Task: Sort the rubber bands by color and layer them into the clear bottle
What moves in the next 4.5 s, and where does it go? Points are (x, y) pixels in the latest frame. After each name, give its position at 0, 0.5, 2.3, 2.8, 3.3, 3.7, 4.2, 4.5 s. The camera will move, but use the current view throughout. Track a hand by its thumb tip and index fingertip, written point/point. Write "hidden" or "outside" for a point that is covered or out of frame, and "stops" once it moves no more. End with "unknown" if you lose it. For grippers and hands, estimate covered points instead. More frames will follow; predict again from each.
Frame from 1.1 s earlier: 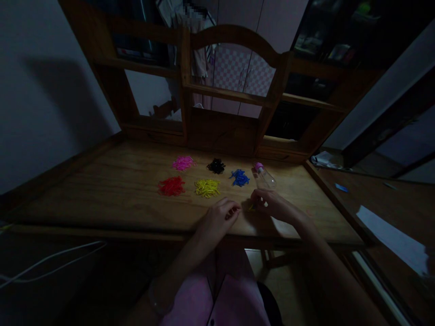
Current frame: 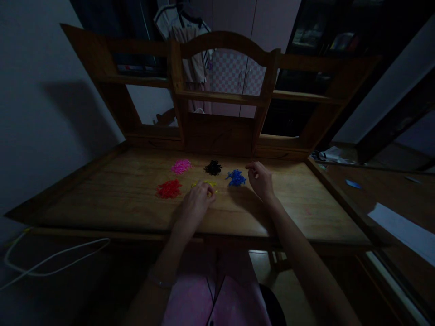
clear bulb-shaped bottle: (262, 180) (262, 180) (262, 180) (262, 180) (262, 180) (259, 169) (235, 177) (231, 178)
left hand: (214, 195)/(214, 196) (196, 186)/(195, 179) (203, 170)/(210, 177) (206, 172)/(213, 178) (202, 171)/(210, 173) (221, 153)/(228, 151) (226, 166)/(227, 171) (224, 161)/(223, 175)
right hand: (252, 171)/(246, 169) (243, 174)/(242, 169) (244, 175)/(239, 166) unknown

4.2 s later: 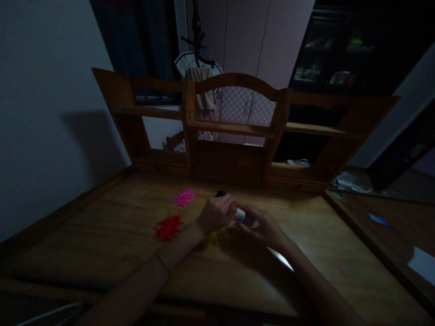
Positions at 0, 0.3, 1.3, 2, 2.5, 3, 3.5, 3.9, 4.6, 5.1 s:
clear bulb-shaped bottle: (247, 219) (241, 219) (253, 211) (252, 211) (255, 209) (252, 207) (254, 203) (288, 186) (299, 186) (288, 188)
pink bottle cap: hidden hidden (237, 202) (233, 200) (238, 202) (233, 206) (227, 222) (246, 225) (277, 230) (277, 230)
left hand: (237, 204)/(237, 209) (233, 197)/(231, 213) (241, 205)/(241, 198) (239, 200)/(238, 202) (245, 211)/(246, 198) (236, 196)/(233, 209) (242, 201)/(239, 191) (277, 215)/(274, 223) (284, 208)/(279, 208) (256, 228)/(261, 218)
right hand: (240, 226)/(235, 207) (243, 220)/(235, 205) (249, 213)/(246, 197) (249, 213)/(245, 197) (252, 211)/(247, 195) (251, 209)/(243, 198) (254, 205)/(251, 191) (281, 190)/(288, 179) (291, 187)/(298, 178) (282, 191)/(287, 180)

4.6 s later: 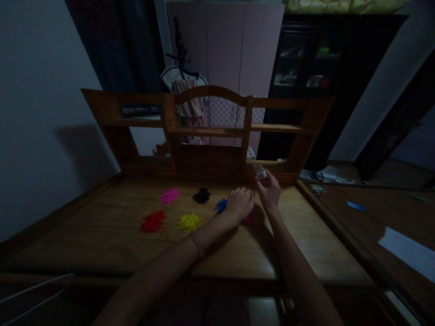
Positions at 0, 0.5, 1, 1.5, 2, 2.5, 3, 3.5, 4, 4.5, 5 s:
clear bulb-shaped bottle: (262, 176) (255, 178) (247, 198) (242, 200) (239, 201) (239, 198) stops
bunch of blue rubber bands: (222, 206) (222, 206) (222, 206) (226, 206) (226, 203) (226, 197) (227, 196) stops
left hand: (252, 196)/(250, 197) (230, 215)/(236, 208) (227, 203)/(223, 197) (226, 213)/(226, 203) (223, 203)/(225, 197) (222, 197)/(227, 194) (223, 195)/(226, 192) stops
right hand: (257, 178)/(264, 170) (250, 181)/(255, 173) (252, 199)/(243, 192) (244, 202)/(234, 193) (240, 203)/(231, 193) (237, 203)/(233, 189) stops

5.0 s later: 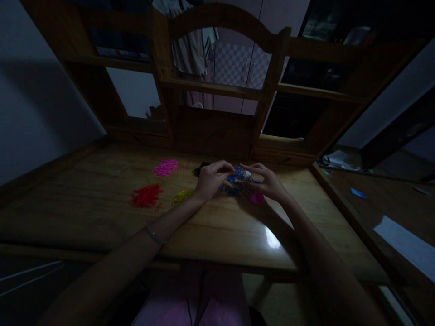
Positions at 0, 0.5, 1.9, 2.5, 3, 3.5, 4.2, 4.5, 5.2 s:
bunch of blue rubber bands: (239, 173) (240, 177) (258, 177) (260, 176) (260, 177) (260, 177) (259, 177) (259, 177) (253, 182)
left hand: (235, 173)/(235, 172) (239, 175)/(245, 164) (219, 167)/(232, 163) (221, 186)/(235, 181) (218, 183)/(231, 176) (230, 193)/(230, 179) (224, 192)/(230, 189) (223, 193)/(228, 193) (233, 174)/(231, 172)
right hand: (246, 184)/(242, 165) (246, 184)/(241, 167) (250, 180)/(248, 161) (251, 179)/(250, 161) (252, 178)/(250, 161) (252, 178)/(250, 162) (251, 179)/(248, 164) (250, 180)/(247, 165) (245, 185)/(240, 170)

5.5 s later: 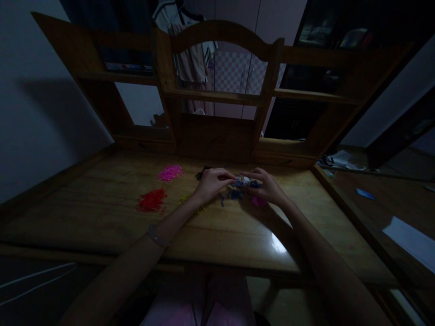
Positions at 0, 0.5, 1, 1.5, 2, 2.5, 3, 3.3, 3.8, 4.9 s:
clear bulb-shaped bottle: (247, 182) (248, 182) (248, 182) (248, 182) (254, 172) (255, 169) (257, 169) (257, 169) (258, 170) (256, 176)
bunch of blue rubber bands: (254, 185) (254, 184) (253, 185) (252, 184) (257, 177) (261, 174) (263, 174) (263, 175) (264, 175) (261, 180)
left hand: (236, 181)/(236, 179) (236, 179)/(237, 179) (233, 178)/(241, 178) (237, 179)/(241, 173) (225, 170)/(235, 165) (222, 176)/(229, 178) (223, 184)/(229, 182) (231, 186)/(238, 180) (232, 186)/(237, 182) (245, 167)/(246, 166)
right hand: (246, 189)/(241, 173) (245, 188)/(240, 173) (243, 189)/(239, 174) (243, 189)/(240, 174) (250, 180)/(249, 165) (253, 176)/(253, 162) (253, 177)/(254, 162) (254, 176)/(254, 161) (255, 177)/(255, 162) (253, 182)/(250, 168)

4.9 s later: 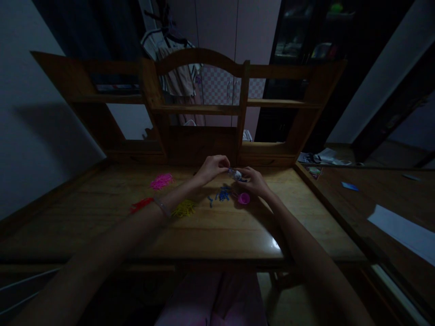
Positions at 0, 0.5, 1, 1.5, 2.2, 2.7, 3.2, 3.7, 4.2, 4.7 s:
clear bulb-shaped bottle: (240, 177) (237, 178) (237, 176) (239, 176) (238, 179) (238, 179) (237, 180) (234, 182) stops
small clump of blue rubber bands: (224, 194) (224, 194) (224, 194) (224, 194) (220, 195) (218, 196) (212, 183) (215, 183) (215, 180) (220, 183)
left hand: (229, 169)/(230, 168) (226, 172)/(229, 173) (222, 183)/(228, 181) (218, 198)/(232, 195) (221, 198)/(226, 202) (218, 199)/(223, 200) (215, 187)/(218, 185) (219, 186)/(222, 184) (222, 183)/(221, 179) (221, 181)/(221, 181)
right hand: (238, 182)/(234, 169) (233, 185)/(231, 171) (236, 182)/(233, 169) (239, 182)/(235, 169) (238, 183)/(234, 171) (238, 183)/(234, 171) (238, 185)/(232, 173) (233, 187)/(228, 175) stops

